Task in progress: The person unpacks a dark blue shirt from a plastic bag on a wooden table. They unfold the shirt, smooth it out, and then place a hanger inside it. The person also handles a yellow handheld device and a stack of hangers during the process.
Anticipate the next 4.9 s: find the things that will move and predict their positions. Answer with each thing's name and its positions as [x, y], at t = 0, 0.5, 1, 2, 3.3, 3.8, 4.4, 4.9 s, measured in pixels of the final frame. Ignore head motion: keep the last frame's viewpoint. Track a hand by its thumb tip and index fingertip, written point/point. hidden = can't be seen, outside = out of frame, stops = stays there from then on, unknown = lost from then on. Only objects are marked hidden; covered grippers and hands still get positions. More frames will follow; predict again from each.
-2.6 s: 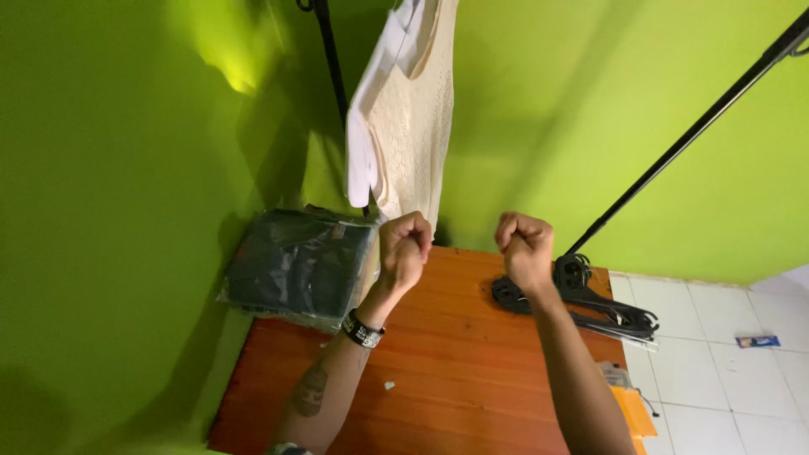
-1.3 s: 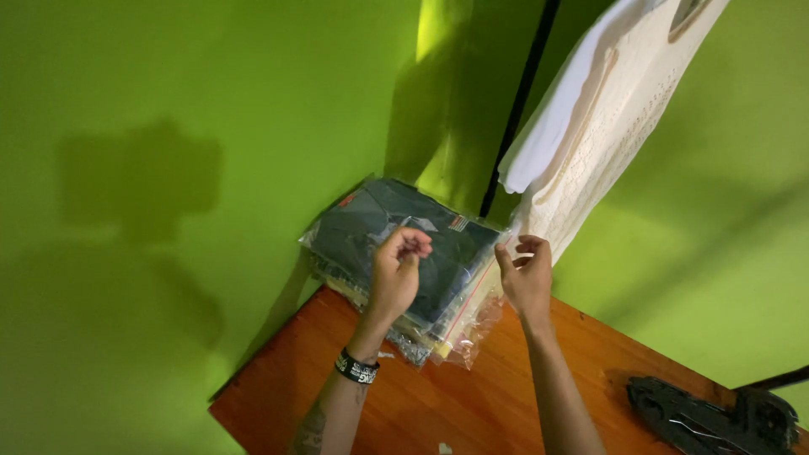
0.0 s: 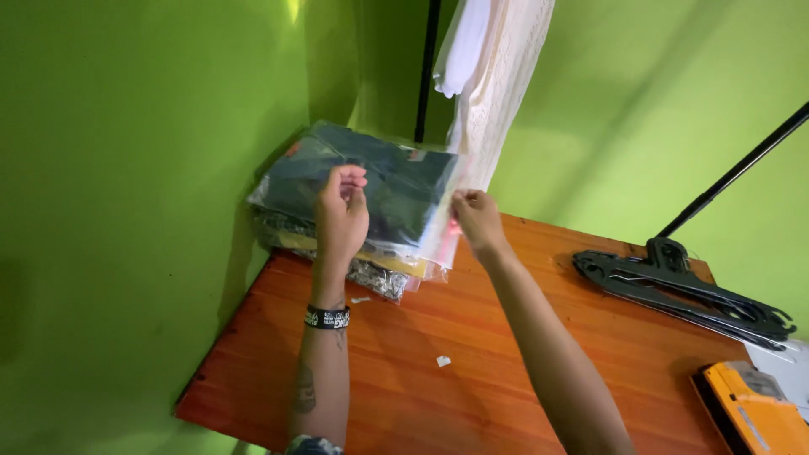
dark blue folded shirt: [360, 190] [425, 220] [458, 238] [504, 371] [508, 375] [520, 382] [481, 381] [486, 382]
clear plastic zip bag: [364, 192] [432, 220] [465, 239] [506, 369] [514, 370] [523, 376] [489, 380] [495, 381]
left hand: [360, 191]/[363, 174] [378, 206]/[339, 186] [409, 213]/[375, 185] [538, 274]/[529, 260] [528, 266]/[517, 270] [534, 326]/[511, 295] [518, 353]/[534, 309] [588, 338]/[553, 345]
right hand: [454, 198]/[450, 207] [526, 201]/[513, 207] [540, 228]/[541, 209] [544, 292]/[548, 296] [606, 331]/[607, 339] [611, 345]/[614, 351] [576, 356]/[569, 366] [570, 354]/[571, 365]

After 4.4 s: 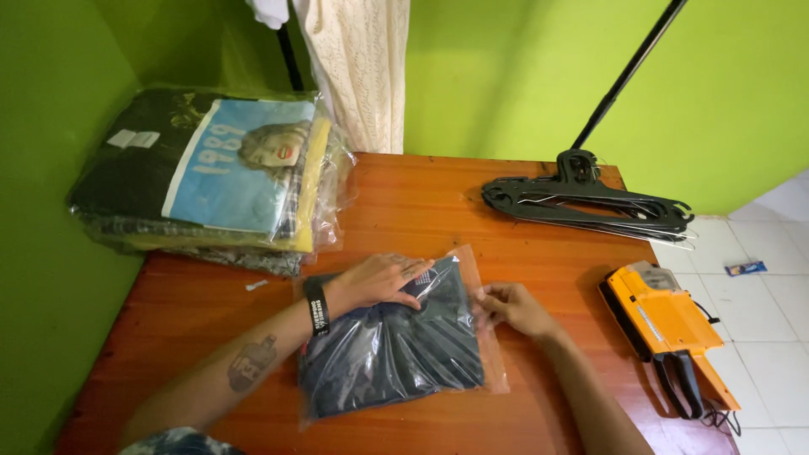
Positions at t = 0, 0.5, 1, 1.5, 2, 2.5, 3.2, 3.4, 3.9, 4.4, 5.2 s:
dark blue folded shirt: [392, 341] [398, 340] [398, 341] [397, 344] [392, 344] [393, 345] [394, 334] [394, 334] [401, 332] [403, 335] [411, 328]
clear plastic zip bag: [398, 339] [404, 338] [404, 339] [402, 342] [397, 341] [398, 343] [399, 332] [399, 332] [401, 330] [403, 332] [414, 328]
left hand: [419, 307]/[430, 259] [486, 276]/[456, 290] [472, 278]/[466, 289] [467, 285]/[456, 293] [459, 278]/[453, 290] [468, 291]/[474, 281] [467, 284]/[466, 282] [464, 285]/[462, 283] [443, 275]/[438, 275] [439, 256]/[426, 266] [437, 272]/[440, 232]
right hand: [481, 295]/[476, 305] [475, 295]/[478, 304] [478, 288]/[481, 301] [477, 295]/[479, 299] [481, 303]/[485, 289] [480, 314]/[471, 295] [492, 317]/[479, 304] [490, 317]/[478, 298] [498, 312]/[484, 299] [504, 310]/[488, 288] [506, 311]/[496, 286]

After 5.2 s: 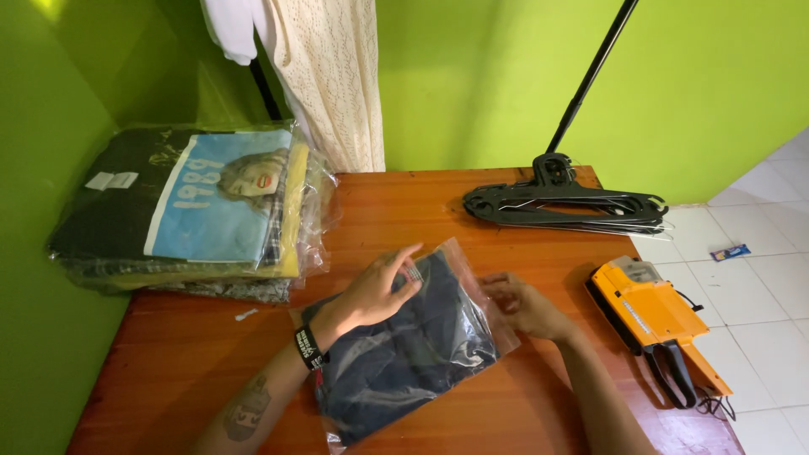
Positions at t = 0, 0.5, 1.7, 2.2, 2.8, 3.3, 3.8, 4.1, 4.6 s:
dark blue folded shirt: [399, 344] [396, 347] [419, 334] [458, 321] [476, 313] [483, 315] stops
clear plastic zip bag: [402, 344] [397, 347] [413, 338] [407, 344] [372, 351] [314, 371] [308, 375] [311, 377] [325, 394]
left hand: [418, 286]/[419, 246] [385, 291]/[382, 276] [326, 324]/[314, 309] [326, 332]/[311, 311] [281, 342]/[263, 318] [225, 369]/[204, 345] [289, 337]/[276, 307] [359, 304]/[355, 281] [349, 292]/[350, 294]
right hand: [493, 318]/[481, 294] [466, 317]/[464, 301] [486, 323]/[476, 288] [525, 310]/[525, 276] [546, 304]/[548, 271] [549, 306]/[550, 277] [506, 300]/[499, 288] [415, 354]/[416, 347] [405, 366]/[407, 351]

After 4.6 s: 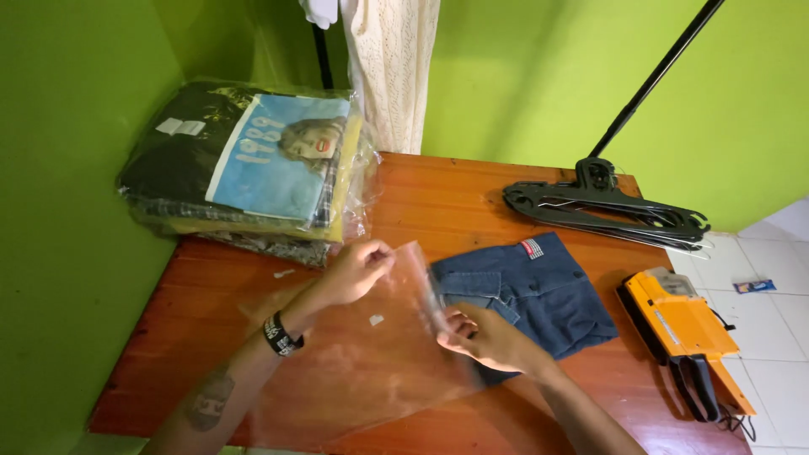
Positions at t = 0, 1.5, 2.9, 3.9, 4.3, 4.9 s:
clear plastic zip bag: [360, 354] [474, 329] [474, 322] [487, 335] stops
left hand: [393, 262]/[393, 264] [429, 225]/[435, 232] [429, 232]/[430, 240] [434, 235]/[432, 243] [434, 244]/[430, 245] [444, 246]/[445, 242]
right hand: [441, 338]/[442, 325] [546, 253]/[541, 240] [547, 263]/[544, 251] [555, 255]/[551, 243] [550, 260]/[541, 256] [541, 263]/[542, 263]

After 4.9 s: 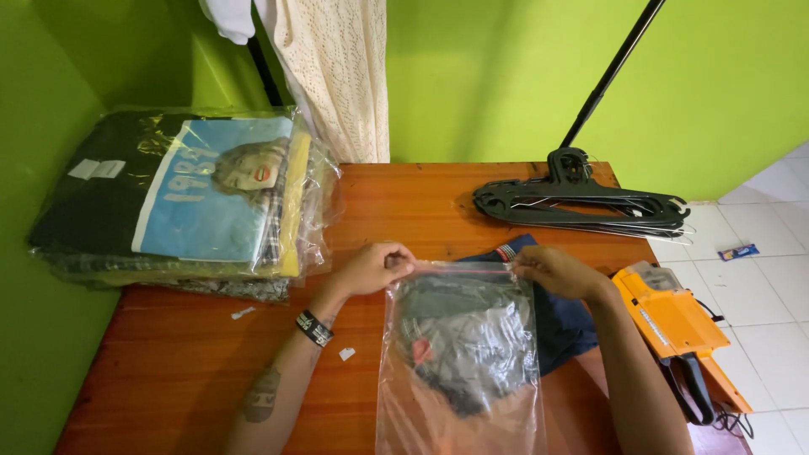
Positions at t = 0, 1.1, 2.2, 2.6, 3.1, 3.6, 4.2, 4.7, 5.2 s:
clear plastic zip bag: [460, 363] [464, 362] [474, 365] [475, 365] [472, 370] [480, 370] [473, 370] stops
left hand: [411, 268]/[412, 263] [414, 266]/[413, 265] [422, 260]/[425, 266] [422, 257]/[426, 266] [427, 276]/[426, 273] [432, 280]/[431, 273] [433, 277]/[434, 268] [432, 279]/[433, 271] [438, 273]/[437, 267]

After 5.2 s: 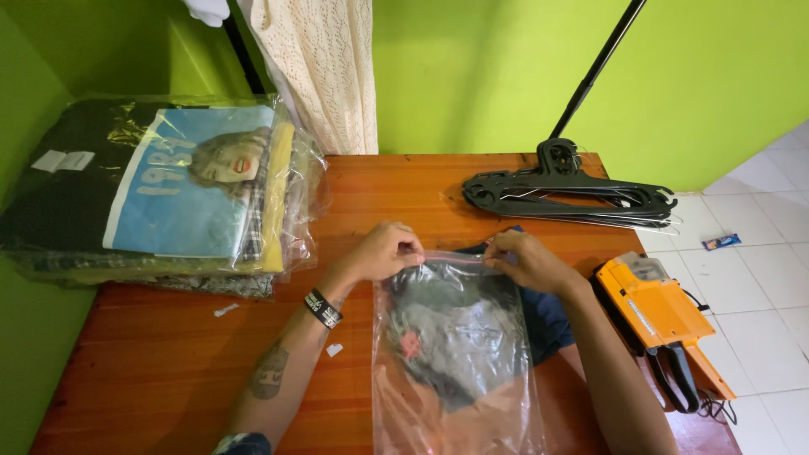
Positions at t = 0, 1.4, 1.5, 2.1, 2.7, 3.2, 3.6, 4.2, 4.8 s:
clear plastic zip bag: [455, 358] [460, 358] [460, 359] [453, 360] [462, 361] [470, 362] [474, 362] stops
right hand: [488, 265]/[491, 260] [482, 268]/[480, 263] [478, 268]/[478, 262] [473, 268]/[476, 266] [472, 269]/[473, 267] [475, 264]/[476, 260] stops

